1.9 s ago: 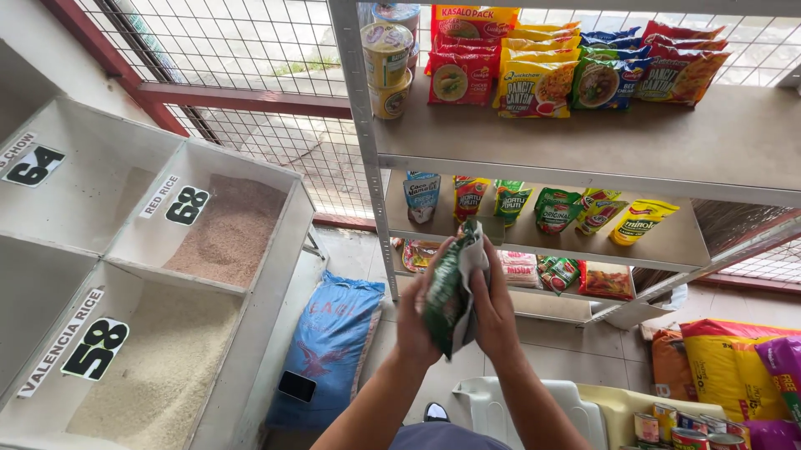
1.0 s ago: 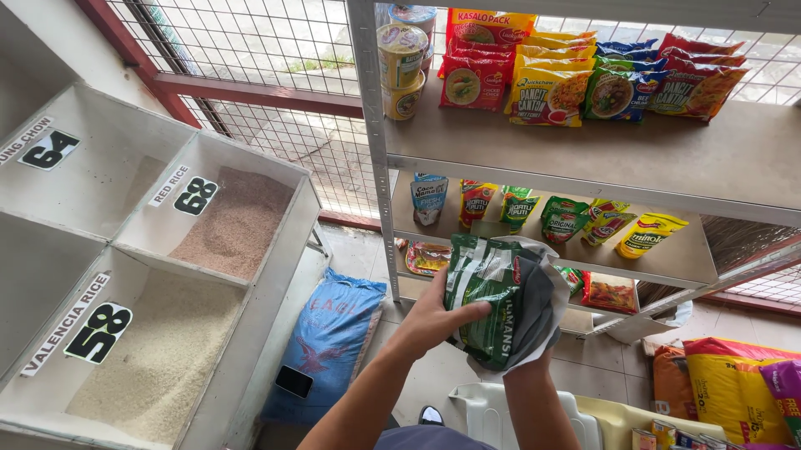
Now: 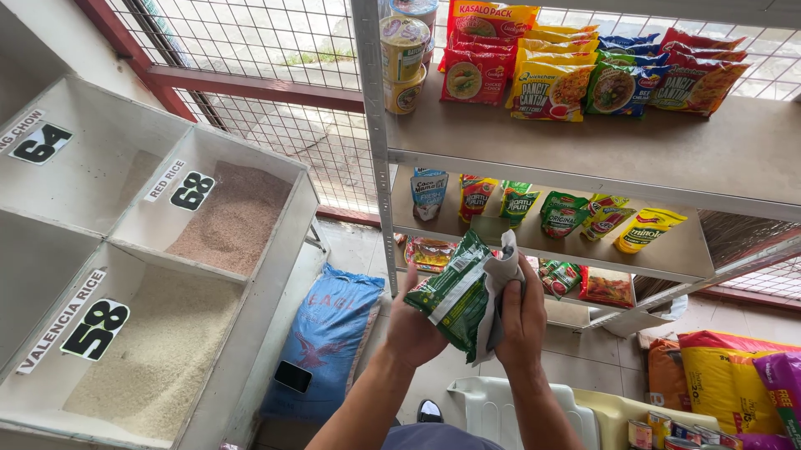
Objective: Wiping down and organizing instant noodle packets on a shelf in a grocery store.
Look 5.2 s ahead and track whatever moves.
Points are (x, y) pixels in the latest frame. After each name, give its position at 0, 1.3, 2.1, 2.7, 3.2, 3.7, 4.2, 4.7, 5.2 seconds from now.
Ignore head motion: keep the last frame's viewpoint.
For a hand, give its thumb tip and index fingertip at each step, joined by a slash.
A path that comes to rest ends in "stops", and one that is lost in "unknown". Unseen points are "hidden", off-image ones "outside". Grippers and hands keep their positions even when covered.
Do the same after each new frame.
green instant noodle packet: (456, 297) (418, 266) (423, 268) (436, 279) (435, 277) (423, 288) (427, 294) (472, 257) (444, 258)
grey and white cloth: (501, 288) (436, 298) (426, 354) (435, 291) (468, 321) (473, 307) (471, 302) (431, 308) (430, 311)
left hand: (408, 269)/(468, 270) (407, 285)/(456, 266) (392, 256)/(439, 258) (420, 264)/(452, 249) (396, 250)/(448, 248) (388, 259)/(439, 247) (397, 254)/(452, 236) (419, 248)/(474, 238) (400, 250)/(454, 240)
right hand: (516, 283)/(516, 256) (445, 308)/(436, 279) (437, 337)/(422, 314) (438, 295)/(429, 267) (475, 305)/(460, 289) (473, 299)/(472, 263) (474, 290)/(475, 254) (430, 321)/(425, 284) (425, 320)/(424, 285)

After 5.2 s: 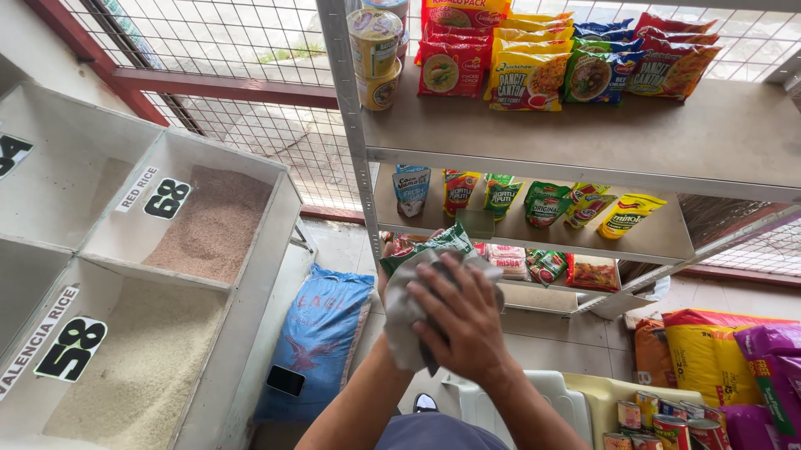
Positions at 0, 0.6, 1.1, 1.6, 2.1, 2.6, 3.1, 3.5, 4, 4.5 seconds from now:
green instant noodle packet: (432, 254) (472, 300) (438, 306) (451, 301) (501, 283) (555, 296) (566, 340) (591, 303) (585, 299) (610, 301)
grey and white cloth: (419, 310) (488, 333) (460, 354) (512, 307) (513, 331) (581, 365) (612, 341) (615, 373) (613, 353) (649, 343)
left hand: (386, 248)/(441, 235) (467, 291)/(481, 249) (447, 317)/(431, 259) (432, 284)/(446, 275) (500, 265)/(499, 256) (562, 269)/(557, 263) (583, 335)/(580, 311) (583, 290)/(578, 276) (557, 264)/(561, 263) (613, 247)/(604, 263)
right hand: (415, 318)/(412, 284) (506, 284)/(484, 259) (485, 328)/(470, 299) (525, 312)/(532, 290) (512, 351)/(503, 324) (603, 342)/(588, 333) (628, 311)/(619, 310) (645, 338)/(614, 318) (612, 325)/(610, 307) (643, 313)/(634, 292)

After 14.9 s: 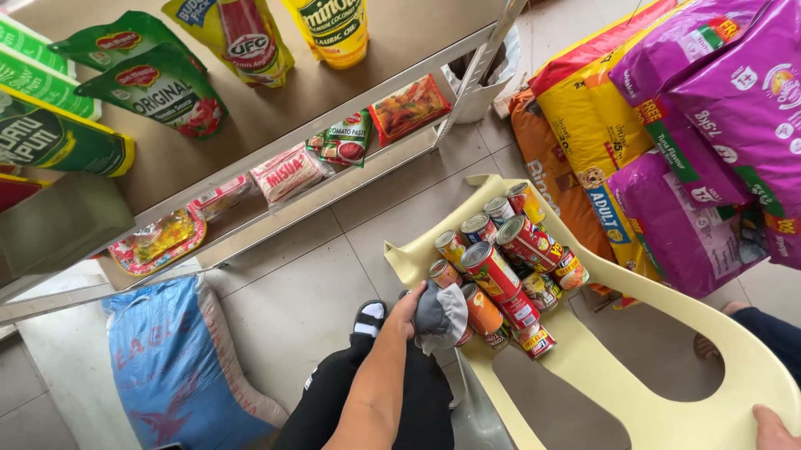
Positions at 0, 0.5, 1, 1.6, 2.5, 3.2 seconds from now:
grey and white cloth: (439, 312) (424, 300) (390, 335) outside (338, 397) (706, 420)
pale yellow plastic chair: (563, 331) (544, 316) (531, 326) (507, 332) (476, 377) (476, 377)
left hand: (425, 280)/(436, 288) (407, 271)/(419, 277) (369, 305)/(375, 309) (253, 429)/(271, 414) outside/(152, 449) (340, 382)/(339, 370)

